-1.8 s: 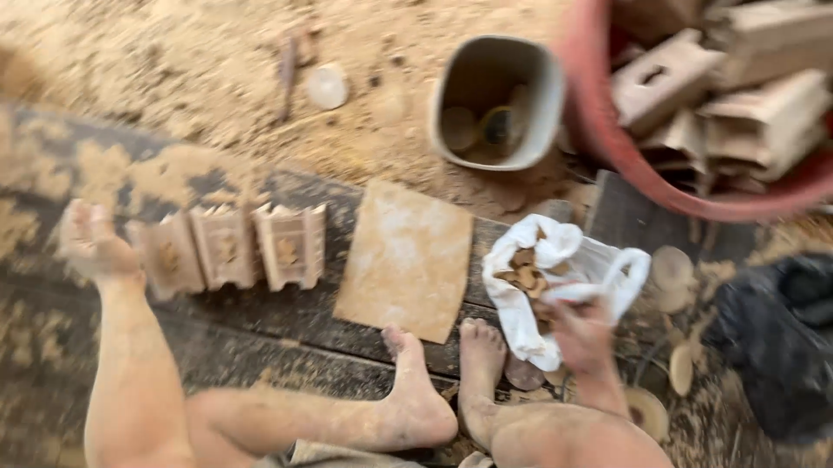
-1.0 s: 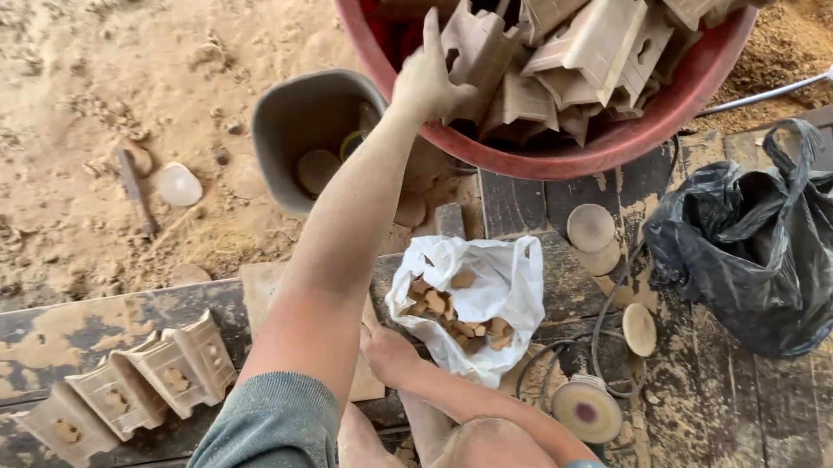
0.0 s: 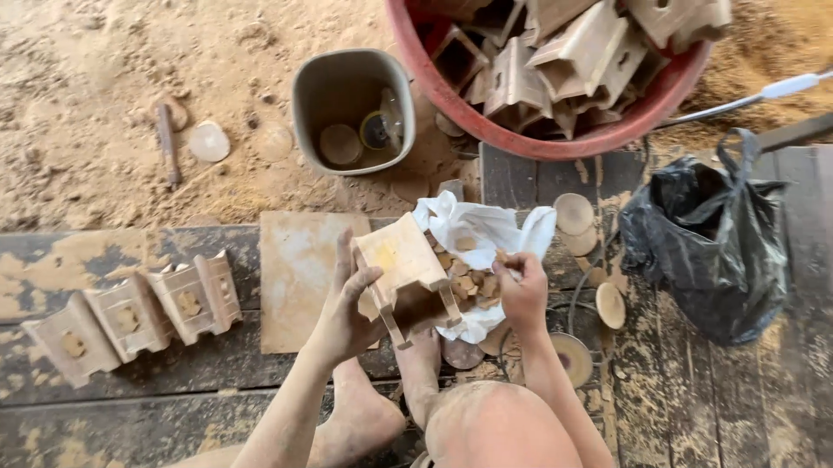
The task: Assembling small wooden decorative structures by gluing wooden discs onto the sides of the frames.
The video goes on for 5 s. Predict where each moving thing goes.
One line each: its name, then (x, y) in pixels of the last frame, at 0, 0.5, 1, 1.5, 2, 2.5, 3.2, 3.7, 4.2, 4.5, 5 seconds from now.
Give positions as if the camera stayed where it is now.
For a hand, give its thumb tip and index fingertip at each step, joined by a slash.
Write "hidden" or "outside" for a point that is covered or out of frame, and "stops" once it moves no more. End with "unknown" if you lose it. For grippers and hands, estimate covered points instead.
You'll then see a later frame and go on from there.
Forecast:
hollow wooden frame: (406, 276) (449, 282) (425, 286) (418, 291) (417, 298) (423, 280) (421, 279) (412, 291) (406, 289) (392, 291) (392, 299)
small carved wooden disc: hidden (507, 289) (460, 305) (403, 301) (427, 290) (448, 285) (425, 295) (403, 303) (393, 302) (382, 303) (375, 317)
left hand: (400, 306)/(384, 267) (406, 313)/(393, 251) (410, 321)/(372, 235) (398, 310)/(369, 240) (386, 318)/(361, 243) (381, 291)/(380, 234) (393, 302)/(372, 237) (380, 309)/(359, 232) (390, 312)/(353, 237) (375, 309)/(345, 235) (365, 324)/(341, 234)
right hand: (494, 264)/(506, 265) (495, 294)/(509, 292) (463, 313)/(468, 303) (410, 295)/(410, 284) (421, 305)/(425, 286) (440, 311)/(455, 285) (412, 312)/(422, 293) (396, 323)/(406, 288) (384, 321)/(396, 288) (374, 333)/(390, 279) (371, 328)/(404, 247)

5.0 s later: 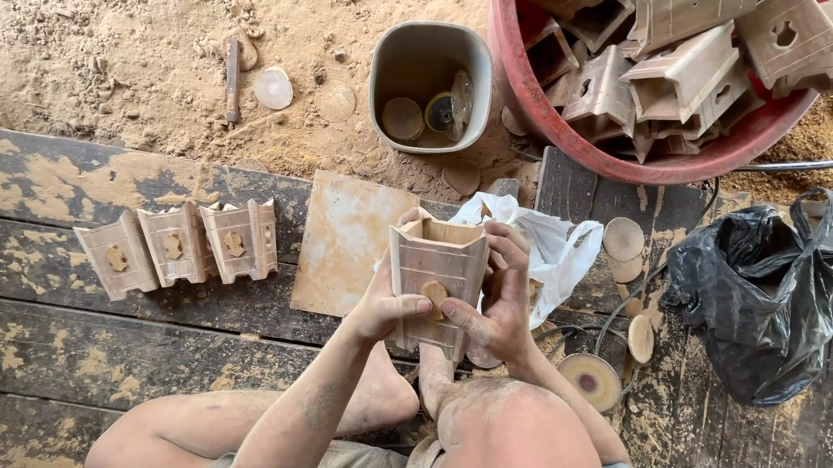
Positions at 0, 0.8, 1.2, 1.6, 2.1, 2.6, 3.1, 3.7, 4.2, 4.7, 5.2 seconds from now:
hollow wooden frame: (437, 283) (442, 281) (435, 275) (395, 264) (345, 256) (335, 263) (349, 259) (378, 251) (380, 251) (382, 252) (379, 259)
small white glue bottle: hidden hidden hidden hidden hidden hidden (465, 253) (442, 277) (443, 286) (442, 287) (448, 290)
small carved wooden disc: (435, 298) (442, 294) (436, 280) (393, 277) (313, 273) (308, 278) (362, 289) (398, 293) (397, 296) (397, 297) (389, 286)
left hand: (423, 302)/(409, 208) (433, 305)/(402, 210) (433, 290)/(394, 210) (386, 281)/(359, 194) (302, 284)/(314, 277) (300, 287)/(314, 265) (366, 298)/(326, 224) (393, 301)/(325, 214) (394, 305)/(330, 215) (394, 304)/(335, 216) (384, 295)/(358, 225)
right hand: (433, 307)/(485, 234) (443, 297)/(488, 235) (441, 283)/(478, 227) (479, 254)/(494, 199) (393, 267)/(384, 252) (373, 240)/(359, 228) (448, 267)/(456, 241) (449, 283)/(453, 264) (444, 295)/(460, 277) (443, 299)/(461, 283) (450, 303)/(475, 276)

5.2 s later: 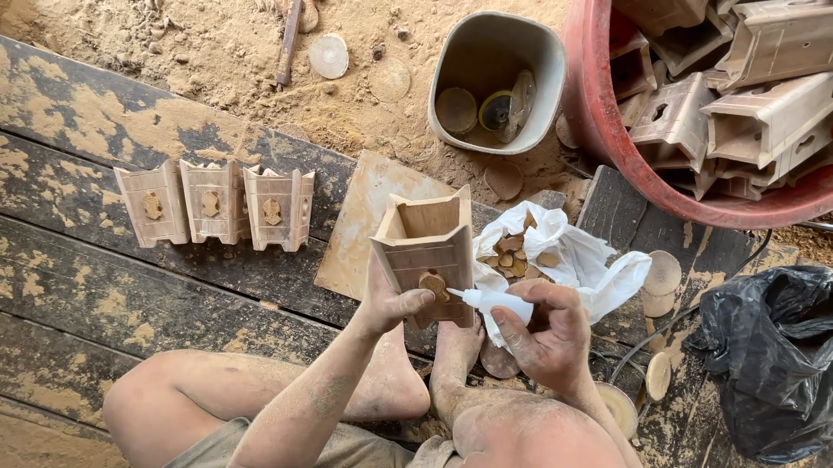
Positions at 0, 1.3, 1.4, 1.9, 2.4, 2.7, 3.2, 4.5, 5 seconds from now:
hollow wooden frame: (427, 257) (447, 259) (448, 257) (450, 255) (470, 255) (474, 248) (474, 245) (378, 230) (97, 216)
small white glue bottle: (497, 304) (532, 308) (530, 309) (537, 313) (523, 307) (522, 288) (504, 286) hidden (504, 293)
small carved wooden disc: (433, 287) (426, 264) (425, 263) (427, 262) (473, 251) (483, 240) (484, 236) (381, 229) (81, 217)
left hand: (429, 297)/(408, 217) (419, 274)/(447, 251) (419, 275)/(459, 243) (411, 268)/(463, 235) (433, 259)/(432, 237) (447, 257)/(428, 243) (464, 246)/(425, 245) (353, 233)/(320, 209) (66, 193)/(82, 180)
right hand: (496, 317)/(531, 296) (543, 314)/(596, 300) (545, 315)/(595, 301) (549, 317)/(596, 303) (537, 318)/(571, 306) (531, 301)/(565, 297) (502, 284)/(535, 294) (555, 275)/(601, 281) (551, 285)/(572, 270)

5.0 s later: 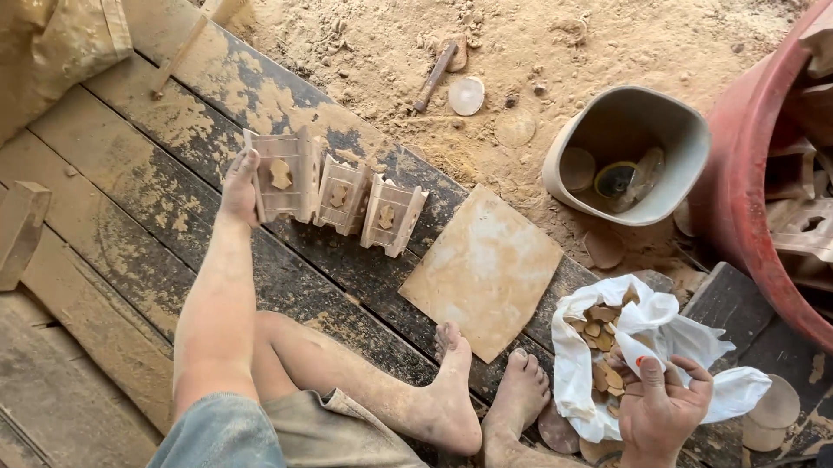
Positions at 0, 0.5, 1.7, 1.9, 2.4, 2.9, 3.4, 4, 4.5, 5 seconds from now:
hollow wooden frame: (282, 175) (234, 189) (297, 189) stops
hollow wooden frame: (804, 234) (804, 234) (804, 234) (804, 234) (804, 234) (804, 234) outside outside (696, 367) (705, 337)
small white glue bottle: (638, 354) (716, 401) (579, 340) (533, 303) (547, 289) stops
small carved wooden disc: (280, 173) (230, 185) (296, 183) stops
small carved wooden disc: hidden hidden hidden hidden hidden hidden hidden hidden (724, 393) (693, 370)
left hand: (256, 151)/(265, 144) (204, 176)/(217, 170) (205, 160)/(210, 158) (297, 152)/(296, 155) (603, 227)/(602, 204) (832, 286)/outside outside (718, 252)/(731, 240) (610, 284)/(633, 297) (645, 311)/(627, 280)
right hand: (654, 366)/(678, 360) (732, 416)/(743, 408) (556, 355)/(569, 337) (516, 310)/(525, 295) (580, 334)/(580, 314) (638, 355)/(649, 340) (708, 379)/(715, 371) (674, 393)/(688, 401) (713, 376)/(723, 396) (671, 359)/(683, 371)

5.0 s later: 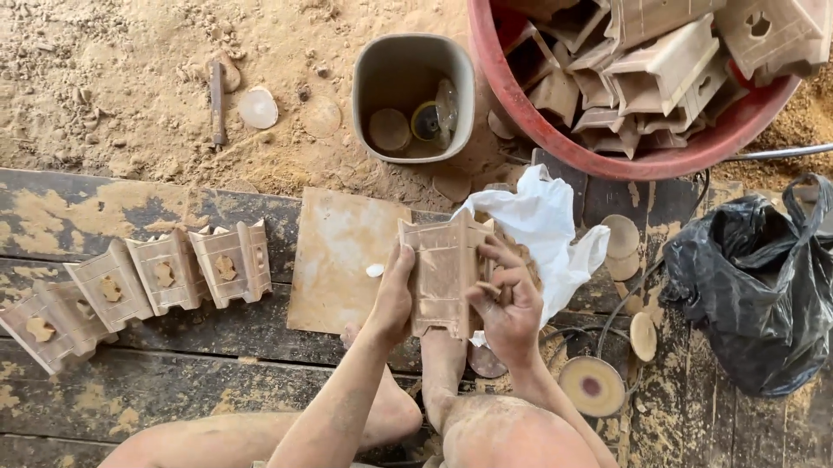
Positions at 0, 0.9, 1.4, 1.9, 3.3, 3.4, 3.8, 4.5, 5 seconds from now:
hollow wooden frame: (444, 276) (409, 281) (408, 287) (411, 289) (397, 273) (397, 276) (402, 278) (396, 265) (396, 273)
small carved wooden disc: (488, 289) (414, 292) (399, 278) (407, 286) (407, 284) (405, 287) (405, 290) (397, 272) (393, 277)
left hand: (431, 259)/(421, 230) (399, 297)/(373, 236) (400, 301)/(374, 237) (409, 303)/(376, 244) (397, 298)/(349, 248) (395, 298)/(350, 243) (394, 293)/(356, 246) (396, 281)/(354, 239) (393, 279)/(351, 238)
right hand: (465, 291)/(486, 292) (419, 299)/(395, 288) (397, 309)/(403, 259) (406, 307)/(405, 277) (419, 307)/(417, 289) (425, 304)/(418, 278) (411, 309)/(414, 297) (402, 298)/(409, 279) (405, 287)/(403, 278)

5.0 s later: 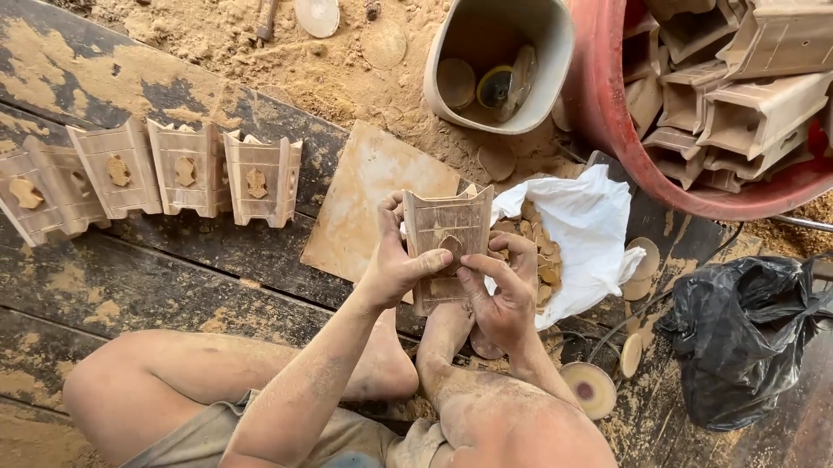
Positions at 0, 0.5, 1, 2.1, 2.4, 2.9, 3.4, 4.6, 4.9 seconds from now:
hollow wooden frame: (448, 247) (438, 243) (347, 223) (385, 242) (395, 243) (403, 244) (404, 247) (408, 245) (412, 249)
small white glue bottle: hidden hidden (403, 232) (469, 256) (467, 253) (462, 261) (463, 266) (474, 273) (481, 278)
small carved wooden disc: (449, 252) (442, 250) (354, 229) (393, 258) (403, 265) (411, 273) (411, 277) (413, 263) (415, 264)
left hand: (450, 256)/(407, 196) (443, 254)/(398, 196) (357, 230)/(311, 174) (396, 267)/(342, 198) (404, 272)/(352, 203) (409, 281)/(360, 209) (407, 282)/(359, 208) (415, 268)/(363, 200) (415, 270)/(365, 203)
right hand: (461, 267)/(464, 258) (453, 264)/(454, 254) (458, 239)/(469, 212) (469, 266)/(476, 235) (467, 259)/(476, 239) (462, 267)/(477, 249) (459, 270)/(483, 257) (469, 279)/(506, 268) (474, 281)/(516, 272)

